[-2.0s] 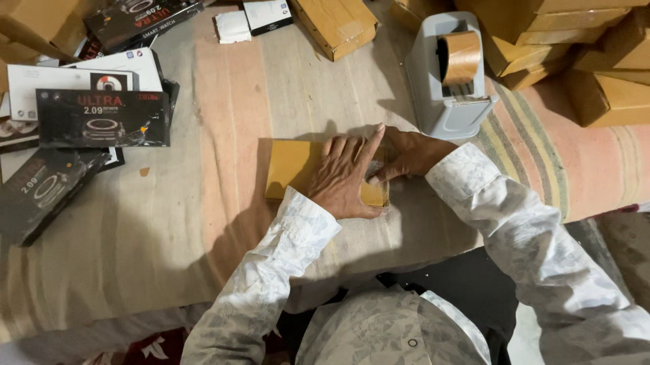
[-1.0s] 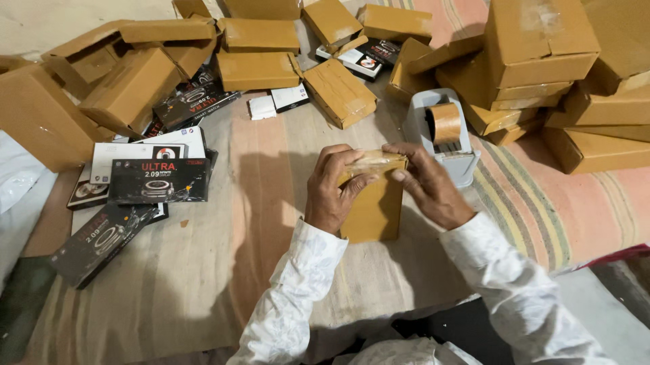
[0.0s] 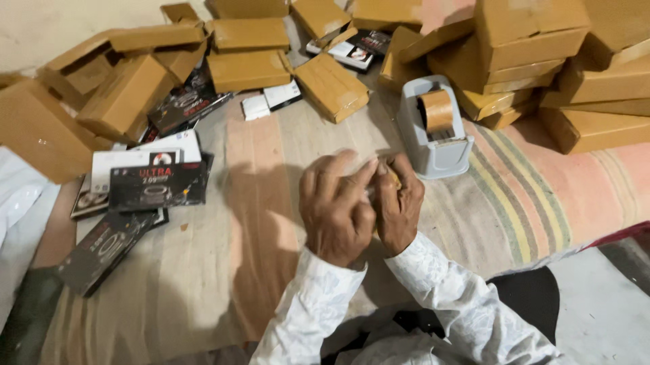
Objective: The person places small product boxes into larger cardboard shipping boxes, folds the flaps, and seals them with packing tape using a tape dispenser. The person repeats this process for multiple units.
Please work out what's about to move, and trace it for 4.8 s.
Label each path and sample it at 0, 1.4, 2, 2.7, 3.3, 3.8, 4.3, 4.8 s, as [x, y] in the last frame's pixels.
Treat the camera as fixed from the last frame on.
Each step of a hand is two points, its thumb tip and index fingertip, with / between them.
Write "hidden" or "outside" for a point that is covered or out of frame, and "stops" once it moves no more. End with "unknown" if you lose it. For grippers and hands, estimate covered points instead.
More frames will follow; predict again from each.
small brown cardboard box: [384, 193] [352, 220] outside hidden hidden hidden hidden hidden
small brown cardboard box: [250, 70] [250, 70] [250, 70] [250, 70] [250, 70] [250, 70] [234, 66] [260, 108]
left hand: [353, 187]/[359, 159] [292, 178]/[297, 175] [351, 212]/[337, 201] [320, 211]/[320, 201] [311, 204]/[311, 199] [264, 171]/[266, 170] [239, 89]/[238, 86] [257, 161]/[255, 146]
right hand: [386, 167]/[378, 166] [396, 250]/[394, 226] outside [352, 228]/[339, 219] [386, 188]/[375, 177] [330, 202]/[331, 198] [329, 197]/[331, 193] [364, 163]/[361, 161]

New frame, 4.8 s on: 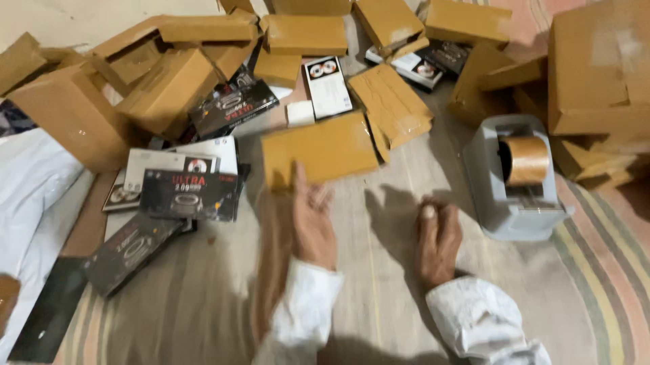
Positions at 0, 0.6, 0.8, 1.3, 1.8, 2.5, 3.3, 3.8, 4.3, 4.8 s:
small brown cardboard box: [320, 151] [348, 262] [357, 268] [386, 291] [389, 269] outside outside outside outside outside
black ULTRA smartwatch box: [190, 196] [190, 196] [189, 197] [330, 211] [509, 298] [527, 330] [517, 276] [585, 271] [540, 271] [472, 281]
left hand: [303, 188]/[302, 166] [272, 241]/[265, 222] [231, 220]/[228, 171] [355, 246]/[319, 163] [412, 211]/[389, 190] [430, 216]/[415, 217] [439, 322]/[430, 313] [421, 262]/[416, 247] [424, 232]/[422, 224] [396, 213]/[391, 200]
right hand: [426, 210]/[422, 203] [417, 221]/[424, 202] [424, 229]/[422, 214] [430, 248]/[431, 227] [466, 305]/[467, 294] [515, 339]/[500, 286] [525, 273]/[495, 236] [537, 267]/[532, 242] [469, 274]/[480, 250] [518, 293]/[645, 254]

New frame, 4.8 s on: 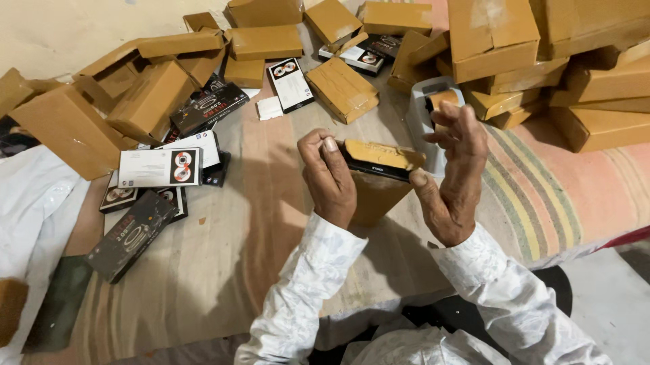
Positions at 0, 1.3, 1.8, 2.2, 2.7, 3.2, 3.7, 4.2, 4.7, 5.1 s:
small brown cardboard box: [376, 186] [369, 186] [366, 188] [363, 185] [367, 164] [354, 175] [350, 177] [348, 175] [349, 178] [338, 192]
left hand: [331, 145]/[328, 138] [342, 163]/[338, 146] [350, 157]/[348, 150] [366, 185]/[346, 154] [386, 193]/[400, 134] [439, 172]/[395, 148] [440, 167]/[393, 143] [436, 167]/[394, 148] [425, 169]/[393, 148] [393, 213]/[362, 162]
right hand: [410, 174]/[463, 124] [394, 167]/[390, 152] [387, 165]/[386, 152] [389, 178]/[376, 163] [449, 169]/[445, 150] [457, 124]/[480, 106] [458, 126]/[477, 103] [460, 157]/[471, 153] [453, 177]/[458, 170] [420, 201]/[416, 164]

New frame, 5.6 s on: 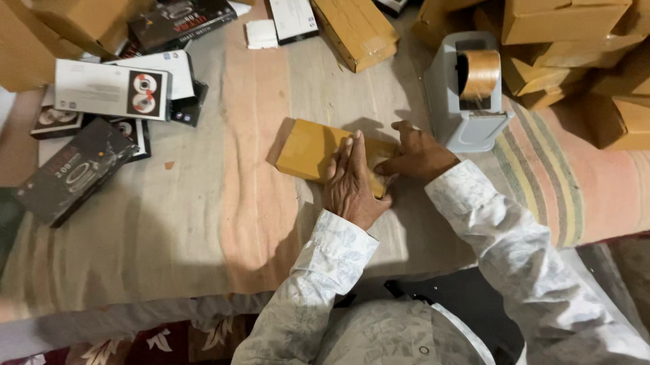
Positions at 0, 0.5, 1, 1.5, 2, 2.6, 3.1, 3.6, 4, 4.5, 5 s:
small brown cardboard box: [333, 156] [351, 156] [381, 149] [387, 137] [389, 148] [417, 148] [375, 150] [344, 156] [345, 141] stops
left hand: [389, 195]/[354, 132] [363, 202]/[364, 122] [407, 159]/[341, 90] [396, 129]/[371, 97] [373, 134]/[357, 129] [435, 146]/[418, 104] [393, 124]/[355, 109] [309, 118]/[303, 122] [345, 134]/[322, 120] [342, 122]/[330, 120] [336, 122]/[327, 123]
right hand: [385, 165]/[399, 122] [414, 198]/[423, 176] [411, 142]/[422, 104] [398, 141]/[418, 104] [399, 127]/[420, 124] [446, 133]/[425, 122] [413, 137]/[406, 132] [361, 124]/[371, 122] [357, 129]/[382, 107] [359, 119]/[370, 114] [355, 125]/[365, 119]

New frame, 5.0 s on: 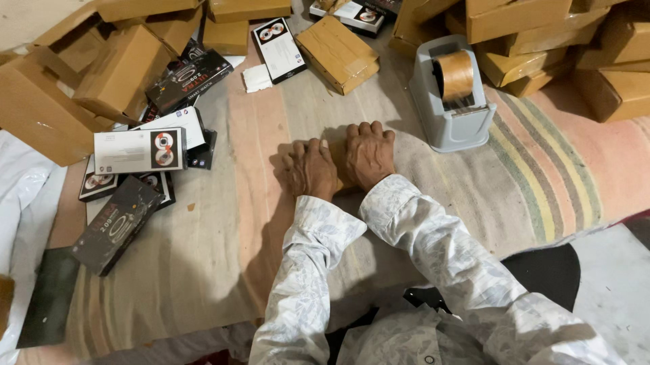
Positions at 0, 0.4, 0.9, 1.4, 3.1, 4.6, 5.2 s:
left hand: [326, 145]/[320, 147] [327, 146]/[319, 147] [336, 153]/[328, 138] [350, 197]/[328, 150] [290, 176]/[289, 175] [296, 179]/[294, 175] [299, 179]/[295, 176]
right hand: [345, 145]/[354, 138] [346, 149]/[355, 139] [343, 156]/[351, 139] [354, 198]/[344, 144] unknown

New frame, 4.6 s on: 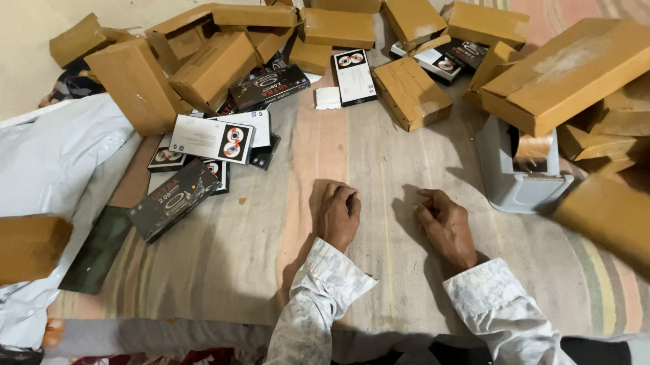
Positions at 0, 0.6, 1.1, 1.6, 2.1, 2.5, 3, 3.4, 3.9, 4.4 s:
small brown cardboard box with open end flap: [414, 20] [414, 20] [414, 20] [414, 20] [414, 20] [414, 20] [416, 15] [416, 28] [328, 135] [302, 125]
left hand: [356, 198]/[354, 194] [358, 198]/[355, 195] [358, 197]/[355, 195] [359, 198]/[356, 195] [357, 198]/[354, 195] [353, 153]/[351, 154] [419, 59]/[418, 52] [407, 74]/[409, 62] [313, 152]/[308, 161] [341, 17]/[347, 25]
right hand: [421, 209]/[419, 194] [420, 223]/[416, 212] [422, 216]/[418, 207] [422, 217]/[420, 208] [399, 207]/[394, 201] [375, 181]/[371, 179] [376, 179]/[369, 165] [375, 186]/[369, 184] [379, 179]/[375, 178] [374, 184]/[369, 185]

